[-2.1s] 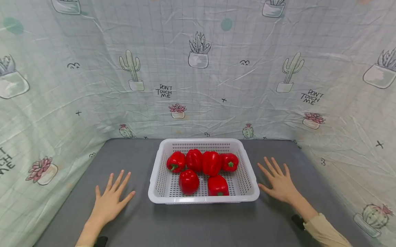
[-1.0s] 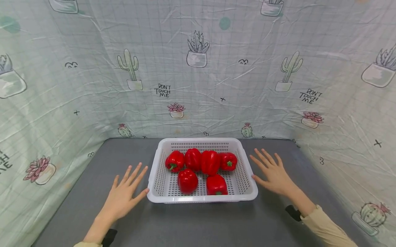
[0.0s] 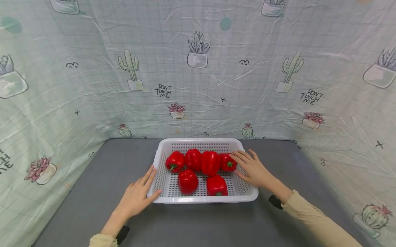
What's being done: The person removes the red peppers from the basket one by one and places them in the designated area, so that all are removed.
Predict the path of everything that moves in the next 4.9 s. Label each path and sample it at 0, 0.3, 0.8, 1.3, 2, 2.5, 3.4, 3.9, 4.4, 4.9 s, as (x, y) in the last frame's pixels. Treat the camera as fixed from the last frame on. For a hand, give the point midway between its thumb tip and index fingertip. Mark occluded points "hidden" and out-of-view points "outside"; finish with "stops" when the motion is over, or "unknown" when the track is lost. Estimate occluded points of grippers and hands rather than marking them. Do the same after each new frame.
red bell pepper: (210, 163) (210, 163) (210, 163) (210, 163) (210, 163) (210, 164) (211, 165) (213, 166) (218, 163) (225, 159)
right hand: (231, 165) (227, 164) (219, 164) (213, 167) (213, 166) (213, 164) (212, 163) (213, 163) (215, 165) (223, 161)

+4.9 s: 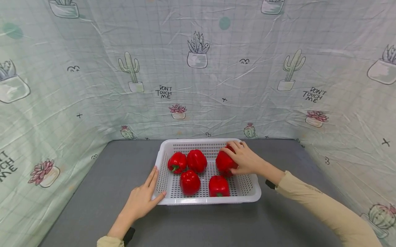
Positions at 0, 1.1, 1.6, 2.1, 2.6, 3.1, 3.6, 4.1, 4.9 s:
red bell pepper: (226, 160) (250, 147) (256, 143) (257, 145) (257, 144) (260, 146) stops
right hand: (224, 161) (245, 149) (251, 142) (253, 145) (253, 144) (256, 144) (256, 145) stops

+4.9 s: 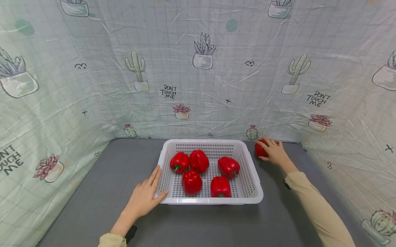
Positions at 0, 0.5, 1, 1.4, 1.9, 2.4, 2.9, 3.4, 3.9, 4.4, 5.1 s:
right hand: (257, 149) (251, 148) (242, 154) (236, 160) (229, 170) (227, 172) (226, 172) (225, 171) (223, 169) stops

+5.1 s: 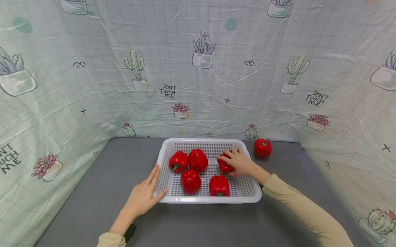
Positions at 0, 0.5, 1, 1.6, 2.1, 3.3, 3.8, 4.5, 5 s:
red bell pepper: (227, 163) (228, 163) (229, 163) (234, 161) (240, 160) (260, 151) (271, 148) (284, 149) (284, 149)
right hand: (221, 167) (222, 167) (225, 166) (231, 165) (238, 162) (259, 153) (268, 148) (283, 148) (283, 148)

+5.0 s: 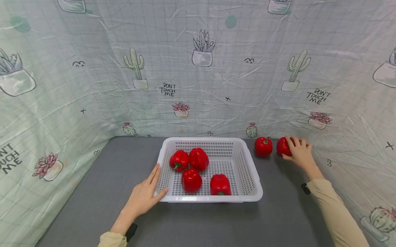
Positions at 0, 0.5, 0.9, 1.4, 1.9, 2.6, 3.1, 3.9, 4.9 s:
right hand: (284, 146) (281, 147) (279, 147) (278, 148) (279, 148) (274, 148) (268, 145) (251, 158) (224, 183)

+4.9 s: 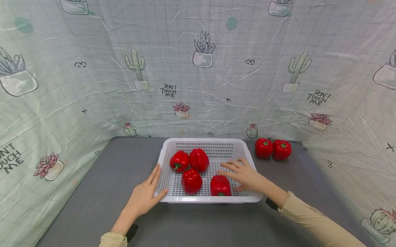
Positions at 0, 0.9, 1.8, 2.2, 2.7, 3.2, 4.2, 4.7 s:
red bell pepper: (221, 187) (221, 186) (225, 186) (227, 184) (232, 177) (242, 170) (263, 158) (269, 156)
right hand: (224, 184) (219, 192) (221, 188) (223, 188) (230, 181) (238, 175) (261, 161) (267, 156)

